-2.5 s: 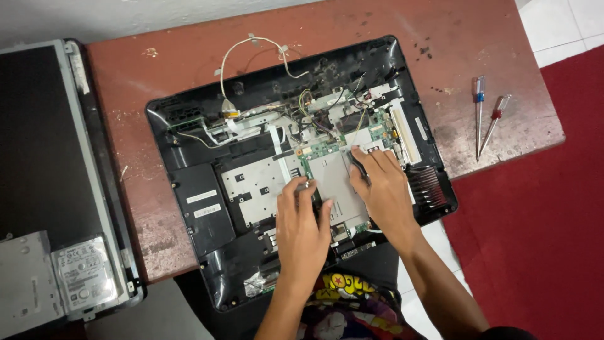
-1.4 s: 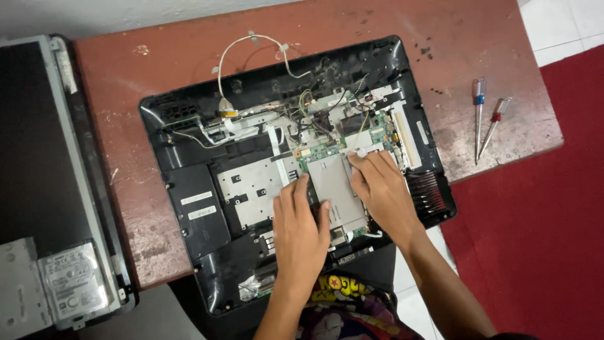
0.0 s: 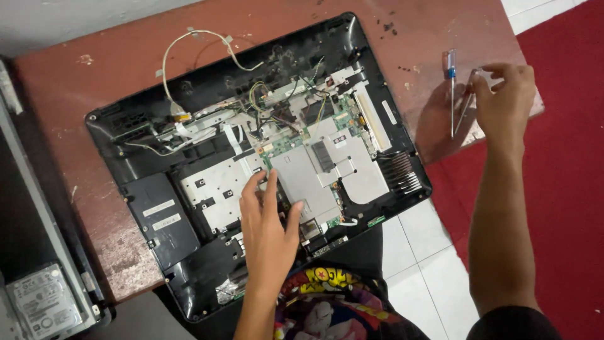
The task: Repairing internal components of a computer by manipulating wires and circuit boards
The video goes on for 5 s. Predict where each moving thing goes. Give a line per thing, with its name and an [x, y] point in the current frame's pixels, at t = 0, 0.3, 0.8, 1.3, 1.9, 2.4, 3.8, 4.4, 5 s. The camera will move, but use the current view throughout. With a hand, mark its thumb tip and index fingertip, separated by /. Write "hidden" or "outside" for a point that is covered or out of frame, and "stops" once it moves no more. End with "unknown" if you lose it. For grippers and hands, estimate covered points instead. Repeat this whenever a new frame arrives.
red-handled screwdriver: [467, 99] [474, 95] [399, 145] [350, 155] [350, 164] [340, 168] [481, 96] [468, 96] [468, 96]
metal shield plate with black pad: [327, 173] [327, 173] [327, 173] [327, 173] [327, 173] [327, 173] [331, 173] [335, 174] [350, 198]
left hand: [299, 202]/[274, 170] [300, 202]/[275, 171] [298, 203]/[275, 172] [298, 205]/[273, 173] [298, 204]/[273, 172] [297, 204]/[273, 174] [333, 179]/[320, 139] [325, 178]/[317, 154] [330, 202]/[304, 160]
right hand: [478, 74]/[484, 67] [471, 80]/[486, 62] [403, 135]/[422, 114] [361, 149]/[367, 124] [358, 159]/[352, 150] [370, 157]/[366, 150] [501, 55]/[498, 66] [502, 61]/[519, 55] [391, 211]/[388, 173]

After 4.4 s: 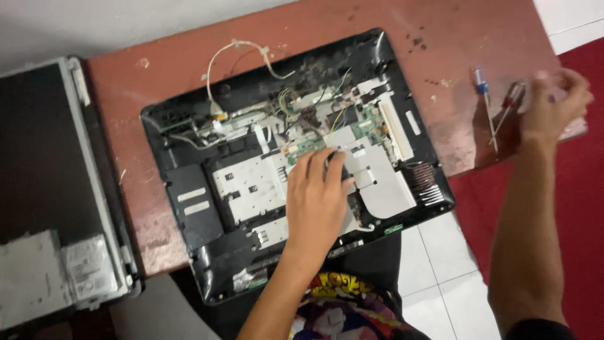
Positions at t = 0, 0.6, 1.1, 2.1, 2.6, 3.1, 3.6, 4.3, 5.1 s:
metal shield plate with black pad: [359, 179] [366, 207] [369, 224] [43, 152] [32, 155] stops
left hand: [349, 181]/[342, 156] [352, 203]/[329, 160] [269, 234]/[238, 204] [278, 228]/[242, 190] [298, 222]/[257, 188] [279, 222]/[265, 191] [288, 231]/[257, 200] [324, 243]/[294, 207] [329, 233]/[297, 199]
right hand: [541, 78]/[561, 71] [413, 218]/[412, 181] [357, 203]/[356, 142] [88, 166]/[67, 148] [110, 190]/[90, 167] [105, 230]/[83, 204] [355, 251]/[358, 234] [366, 251]/[370, 229] [363, 119]/[368, 116]

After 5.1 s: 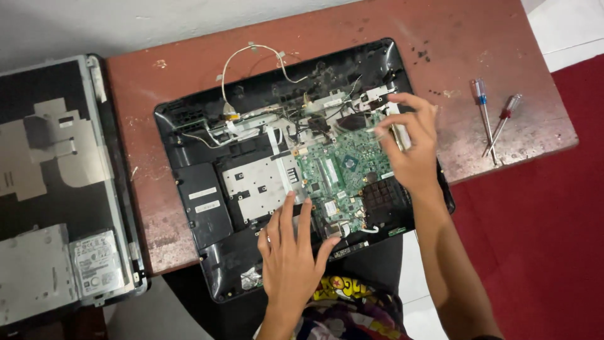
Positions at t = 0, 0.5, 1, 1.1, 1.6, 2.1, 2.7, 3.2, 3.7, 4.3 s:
left hand: [339, 238]/[308, 204] [338, 239]/[308, 205] [337, 240]/[308, 209] [337, 242]/[307, 209] [339, 272]/[329, 252] [272, 328]/[247, 316] [234, 319]/[172, 316] [246, 266]/[182, 252] [248, 268]/[192, 250] [252, 313]/[206, 296]
right hand: [376, 127]/[381, 125] [388, 142]/[388, 123] [369, 143]/[356, 129] [360, 143]/[360, 137] [386, 154]/[371, 117] [350, 307]/[343, 302] [351, 234]/[364, 237] [354, 229]/[358, 206] [381, 237]/[379, 235] [410, 254]/[426, 241]

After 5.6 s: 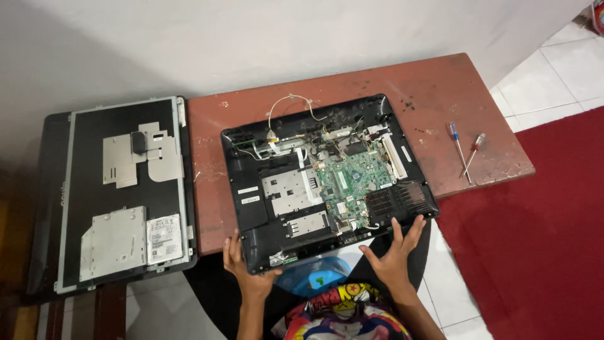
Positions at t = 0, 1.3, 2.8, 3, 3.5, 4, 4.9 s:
left hand: [283, 273]/[240, 240] [281, 266]/[247, 255] [276, 258]/[249, 262] [275, 260]/[250, 262] [270, 257]/[248, 261] [262, 250]/[248, 265] [275, 275]/[252, 264]
right hand: [361, 246]/[394, 220] [367, 251]/[392, 228] [377, 242]/[389, 227] [376, 242]/[389, 226] [380, 247]/[392, 233] [387, 231]/[396, 217] [231, 154]/[228, 136]

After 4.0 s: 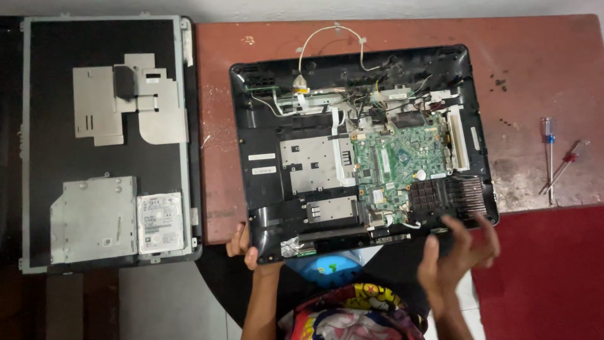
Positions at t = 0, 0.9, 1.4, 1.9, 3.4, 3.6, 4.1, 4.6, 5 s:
metal shield plate with black pad: [127, 102] [127, 102] [128, 104] [220, 92] [519, 171] [512, 170] [498, 167] [492, 167] [490, 167]
yellow-green wire bundle: hidden hidden hidden hidden [365, 96] [360, 108] [347, 126] [315, 125] [311, 131]
left hand: [270, 227]/[253, 249] [283, 260]/[258, 246] [281, 253]/[259, 247] [279, 247]/[256, 250] [394, 126]/[391, 125] [367, 113]/[362, 110] [351, 121]/[354, 127] [312, 148]/[314, 146] [298, 163]/[302, 160]
right hand: [433, 235]/[447, 219] [245, 106]/[243, 76] [131, 99]/[112, 67] [236, 75]/[209, 21] [531, 167]/[558, 141] [527, 165]/[546, 138] [512, 162]/[528, 133] [506, 161]/[521, 132] [506, 163]/[518, 137]

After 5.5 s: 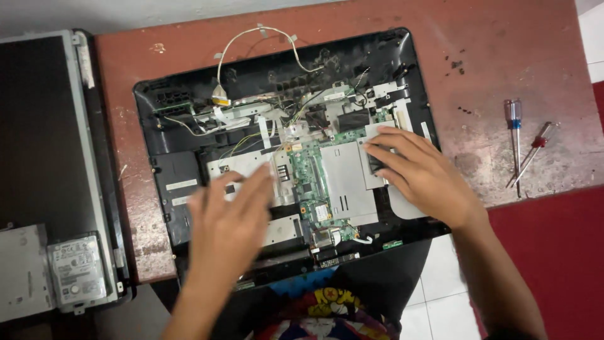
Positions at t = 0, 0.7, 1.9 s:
metal shield plate with black pad: [370, 178] [356, 184] [353, 175]
left hand: [259, 203]/[271, 179] [368, 255]/[342, 187] [377, 231]/[334, 195]
right hand: [378, 170]/[367, 149] [369, 189]/[353, 161] [390, 185]/[397, 134]

